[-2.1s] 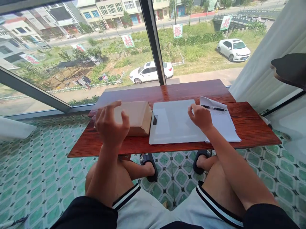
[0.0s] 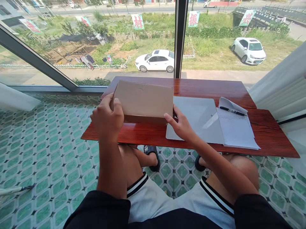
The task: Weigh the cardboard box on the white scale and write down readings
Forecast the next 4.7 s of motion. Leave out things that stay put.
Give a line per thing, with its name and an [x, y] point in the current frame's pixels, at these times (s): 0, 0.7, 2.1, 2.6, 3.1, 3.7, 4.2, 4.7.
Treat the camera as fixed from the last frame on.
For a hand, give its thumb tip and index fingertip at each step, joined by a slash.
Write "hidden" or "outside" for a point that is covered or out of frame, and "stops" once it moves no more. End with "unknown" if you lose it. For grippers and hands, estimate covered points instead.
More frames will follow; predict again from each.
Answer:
brown cardboard box: [143, 103] [165, 94] [203, 105] [202, 107] [201, 106] [202, 106] [208, 104] [208, 104]
left hand: [115, 100]/[114, 93] [132, 104]/[125, 86] [178, 107]/[176, 98] [179, 108]/[178, 99] [178, 108]/[178, 99] [181, 109]/[179, 99] [179, 125]/[185, 106] [168, 140]/[171, 124]
right hand: [165, 114]/[163, 102] [193, 101]/[191, 94] [231, 96]/[224, 103] [229, 98]/[223, 104] [228, 99]/[222, 104] [230, 96]/[231, 97] [179, 118]/[174, 116] [157, 145]/[149, 127]

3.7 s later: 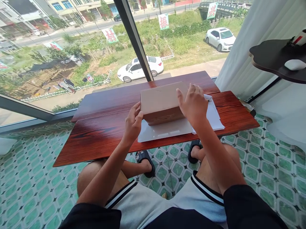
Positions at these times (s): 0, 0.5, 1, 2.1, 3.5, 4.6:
brown cardboard box: [163, 104] [169, 100] stops
left hand: [141, 112]/[141, 103] [126, 128]/[123, 110] [131, 145]/[134, 129] [152, 151]/[153, 152] [142, 161]/[148, 164] [135, 150]/[135, 156]
right hand: [176, 89]/[184, 88] [122, 122]/[125, 121] [108, 153]/[102, 138] [146, 141]/[158, 140] [153, 144]/[158, 145] [153, 144]/[152, 143]

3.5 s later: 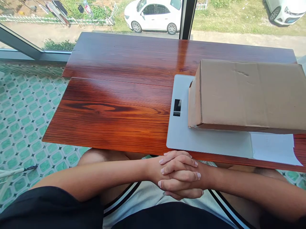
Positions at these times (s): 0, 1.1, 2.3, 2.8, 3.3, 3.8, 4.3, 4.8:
left hand: [163, 162]/[169, 166] [165, 159]/[159, 162] [164, 159]/[159, 160] [163, 155]/[158, 159] [164, 159]/[160, 162] [162, 160]/[169, 169] [166, 153]/[160, 161] [172, 153]/[174, 153]
right hand: [191, 158]/[197, 160] [191, 158]/[200, 166] [189, 156]/[194, 158] [191, 158]/[198, 164] [192, 157]/[196, 159] [190, 158]/[192, 157] [191, 159]/[197, 166] [191, 163]/[198, 166]

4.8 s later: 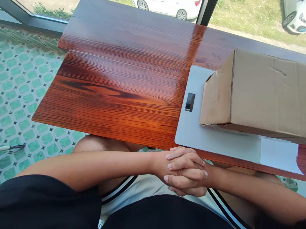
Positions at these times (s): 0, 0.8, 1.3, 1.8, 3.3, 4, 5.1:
left hand: [176, 149]/[178, 149] [167, 151]/[168, 158] [167, 151]/[172, 160] [166, 161]/[172, 165] [183, 150]/[197, 147] [176, 151]/[172, 146] [171, 147]/[178, 149]

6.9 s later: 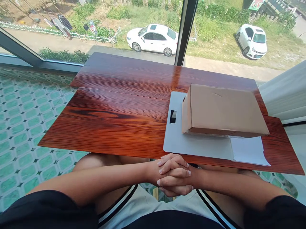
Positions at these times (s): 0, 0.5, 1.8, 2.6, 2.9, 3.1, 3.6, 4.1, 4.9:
left hand: [161, 158]/[167, 170] [154, 166]/[168, 164] unknown
right hand: [188, 164]/[192, 169] [187, 164]/[192, 168] [188, 165]/[194, 170] [188, 164]/[192, 169] [188, 164]/[193, 168] [188, 164]/[193, 168] [189, 163]/[193, 170] [191, 165]/[195, 175] [209, 161]/[218, 170]

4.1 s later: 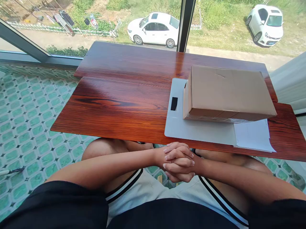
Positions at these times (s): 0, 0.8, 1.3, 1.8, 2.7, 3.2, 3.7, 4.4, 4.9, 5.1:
brown cardboard box: [228, 94] [228, 94] [228, 94] [228, 94] [221, 97] [222, 97] [221, 97] [219, 96] [197, 85] [183, 83]
left hand: [178, 137]/[179, 141] [240, 180]/[241, 154] outside [249, 172]/[270, 115] [209, 107]/[192, 81] [209, 106]/[194, 83] [203, 102]/[194, 83] [193, 100]/[189, 79] [163, 85]/[158, 65] [146, 79]/[143, 60]
right hand: [191, 149]/[195, 158] [208, 141]/[217, 148] [198, 162]/[188, 123] [219, 129]/[207, 98] [273, 95]/[258, 97] [269, 95]/[255, 105] [269, 95]/[256, 104] [273, 90]/[252, 107] [242, 88]/[233, 105] [229, 89]/[224, 106]

